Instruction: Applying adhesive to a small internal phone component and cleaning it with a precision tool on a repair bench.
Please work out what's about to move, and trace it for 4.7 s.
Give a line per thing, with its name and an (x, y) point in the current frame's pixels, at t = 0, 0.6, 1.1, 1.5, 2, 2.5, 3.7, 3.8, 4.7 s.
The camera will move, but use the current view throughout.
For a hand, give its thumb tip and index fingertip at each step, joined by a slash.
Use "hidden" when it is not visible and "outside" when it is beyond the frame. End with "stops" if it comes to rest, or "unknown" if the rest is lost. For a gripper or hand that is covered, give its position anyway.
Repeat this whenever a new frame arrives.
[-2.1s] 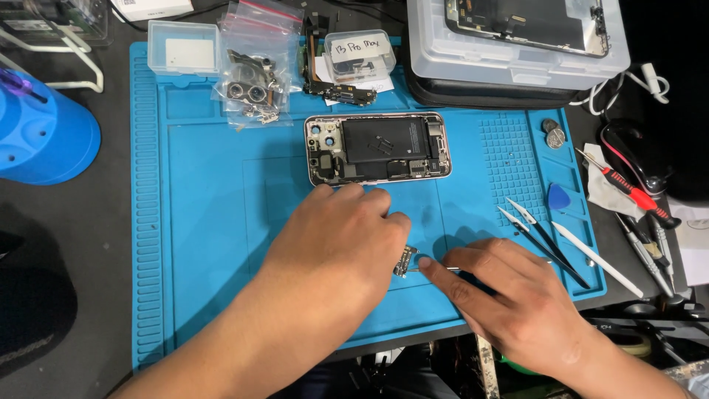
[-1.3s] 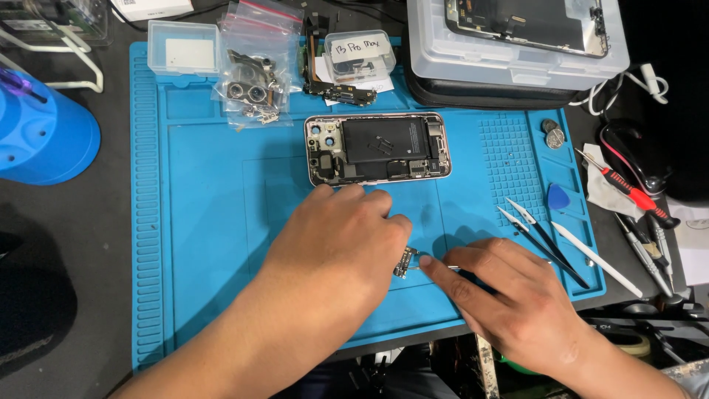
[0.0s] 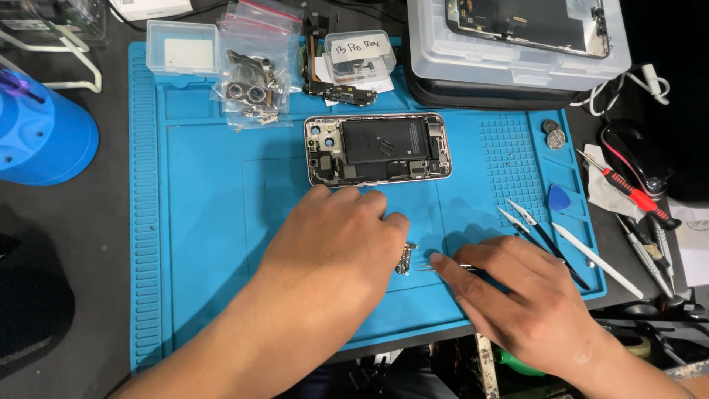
left hand: (368, 250)/(377, 259) (347, 252)/(360, 272) (350, 255)/(363, 268) (354, 252)/(363, 269) (354, 253)/(363, 270) (355, 253)/(367, 272) (360, 255)/(372, 272) (361, 256)/(380, 270) (357, 252)/(363, 275)

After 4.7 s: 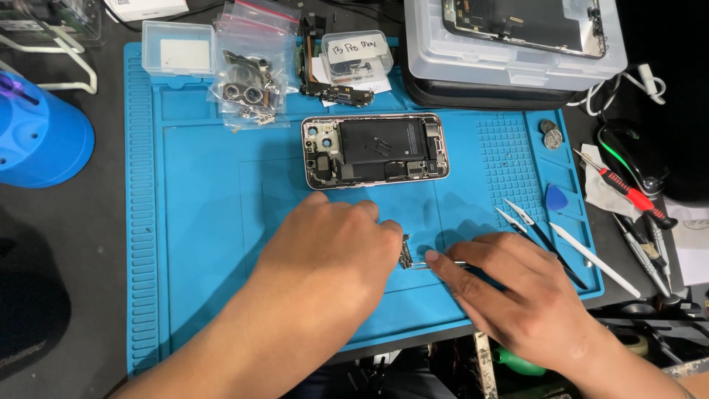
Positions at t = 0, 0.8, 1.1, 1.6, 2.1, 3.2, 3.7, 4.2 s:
small phone logic board: (404, 254) (407, 257) (408, 258) (408, 262) (407, 265) stops
metal precision tweezers with black grip: (464, 265) (462, 265) (462, 266) (462, 269) (463, 267) (464, 259) (468, 250) (474, 246)
left hand: (354, 252)/(360, 275) (362, 255)/(371, 274) (361, 259)/(369, 276) (368, 257)/(376, 274) (358, 261)/(374, 276) (354, 265)/(371, 282) (360, 260)/(373, 285) (355, 264)/(368, 287)
right hand: (445, 277)/(433, 259) (443, 277)/(428, 256) (445, 277)/(426, 258) (447, 279)/(426, 260) (450, 279)/(427, 260) (456, 269)/(432, 252) (467, 261)/(437, 244) (464, 252)/(442, 240)

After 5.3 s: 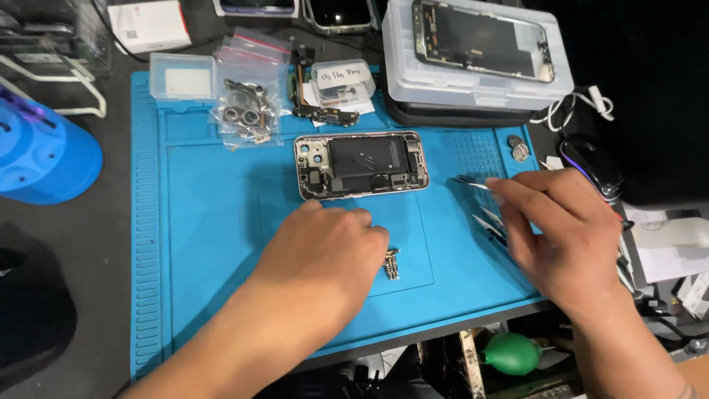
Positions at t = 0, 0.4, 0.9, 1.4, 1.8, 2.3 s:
small phone logic board: (390, 262) (367, 263) stops
metal precision tweezers with black grip: (495, 190) (452, 162) (429, 169) (428, 168) (426, 168) (445, 178)
left hand: (331, 261)/(353, 275) (390, 253)/(362, 170) (419, 260)/(397, 149) (418, 259)/(392, 153) stops
right hand: (511, 189)/(491, 186) (446, 160)/(419, 151) (427, 167)/(407, 155) (423, 168)/(409, 150) (424, 171)/(405, 153) (450, 192)/(417, 167)

